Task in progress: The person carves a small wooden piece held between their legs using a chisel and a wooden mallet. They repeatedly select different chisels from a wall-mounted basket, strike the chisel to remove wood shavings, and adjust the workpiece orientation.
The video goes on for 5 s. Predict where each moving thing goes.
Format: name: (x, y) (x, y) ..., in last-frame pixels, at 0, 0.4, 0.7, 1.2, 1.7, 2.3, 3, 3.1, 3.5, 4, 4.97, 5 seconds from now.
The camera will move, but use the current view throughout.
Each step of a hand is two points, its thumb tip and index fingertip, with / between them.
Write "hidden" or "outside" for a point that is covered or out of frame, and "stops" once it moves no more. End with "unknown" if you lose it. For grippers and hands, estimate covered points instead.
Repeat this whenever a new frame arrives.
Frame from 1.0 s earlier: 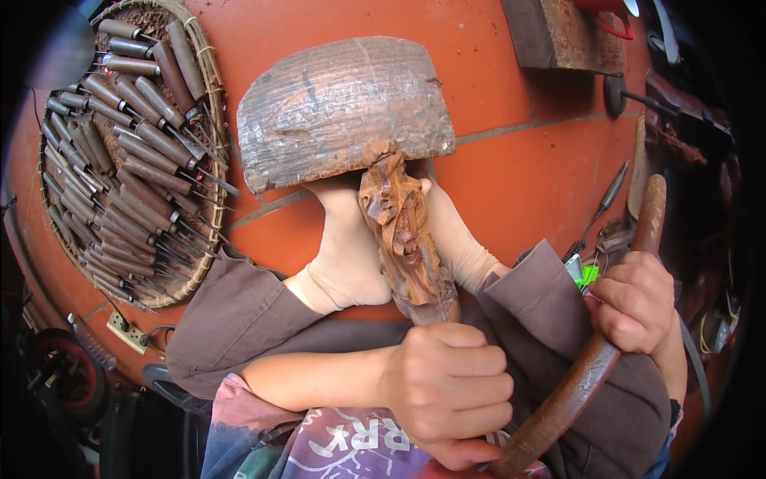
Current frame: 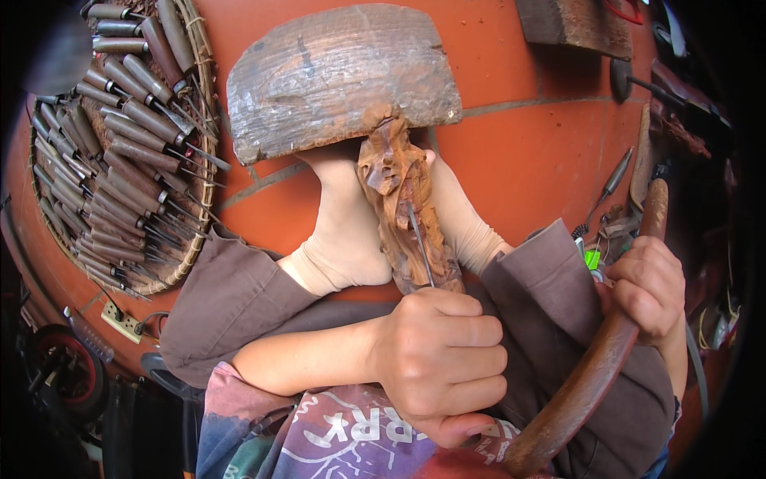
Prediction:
wood-handled carving chisel: (429, 273) (426, 273) (430, 273) (442, 268) (426, 270) (414, 256) (415, 253) (422, 253) (428, 281) (422, 271) (415, 270) (413, 271)
long wooden mallet stick: (610, 347) (609, 342) (610, 341) (612, 343) (612, 355) (607, 403) (624, 366) (629, 385) (616, 379) (611, 385) (607, 379) (606, 381)
left hand: (491, 418)/(457, 378) (490, 400)/(456, 370) (493, 386)/(461, 363) (504, 366)/(480, 346) (469, 409)/(443, 374) (465, 395)/(436, 369) (472, 376)/(446, 359) (471, 378)/(442, 361) (469, 432)/(440, 394) (462, 424)/(434, 380) (442, 425)/(423, 380) (437, 426)/(421, 380)
right hand: (599, 288)/(617, 288) (598, 277)/(620, 289) (597, 277)/(619, 286) (597, 299)/(611, 282) (611, 314)/(622, 296) (647, 305)/(638, 371) (643, 316)/(649, 327) (639, 317)/(647, 319) (624, 320)/(631, 327) (620, 308)/(629, 327) (613, 314)/(622, 324) (614, 315)/(622, 325)

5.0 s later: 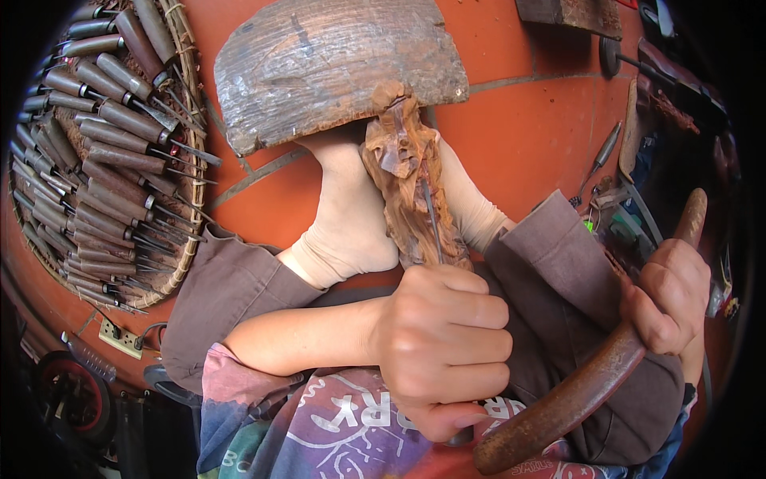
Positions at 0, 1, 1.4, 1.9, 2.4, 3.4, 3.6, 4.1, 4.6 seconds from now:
wood-handled carving chisel: (438, 253) (431, 240) (434, 239) (466, 228) (509, 221) (465, 170) (501, 165) (464, 172) (456, 163)
long wooden mallet stick: (624, 347) (580, 420) (602, 424) (629, 352) (690, 163) (690, 168) (691, 175) (689, 163) (694, 187)
left hand: (483, 410)/(453, 365) (446, 371)/(430, 342) (460, 370)/(441, 342) (511, 361)/(482, 335) (632, 298)/(640, 249) (639, 224)/(618, 176) (643, 267)/(632, 214) (641, 241)/(620, 185) (648, 181)/(616, 139)
right hand: (625, 285)/(636, 294) (644, 321)/(614, 379) (642, 330)/(634, 375) (649, 276)/(665, 299) (632, 218)/(649, 177) (625, 234)/(635, 190) (622, 233)/(631, 188) (623, 236)/(631, 190) (631, 225)/(639, 178)

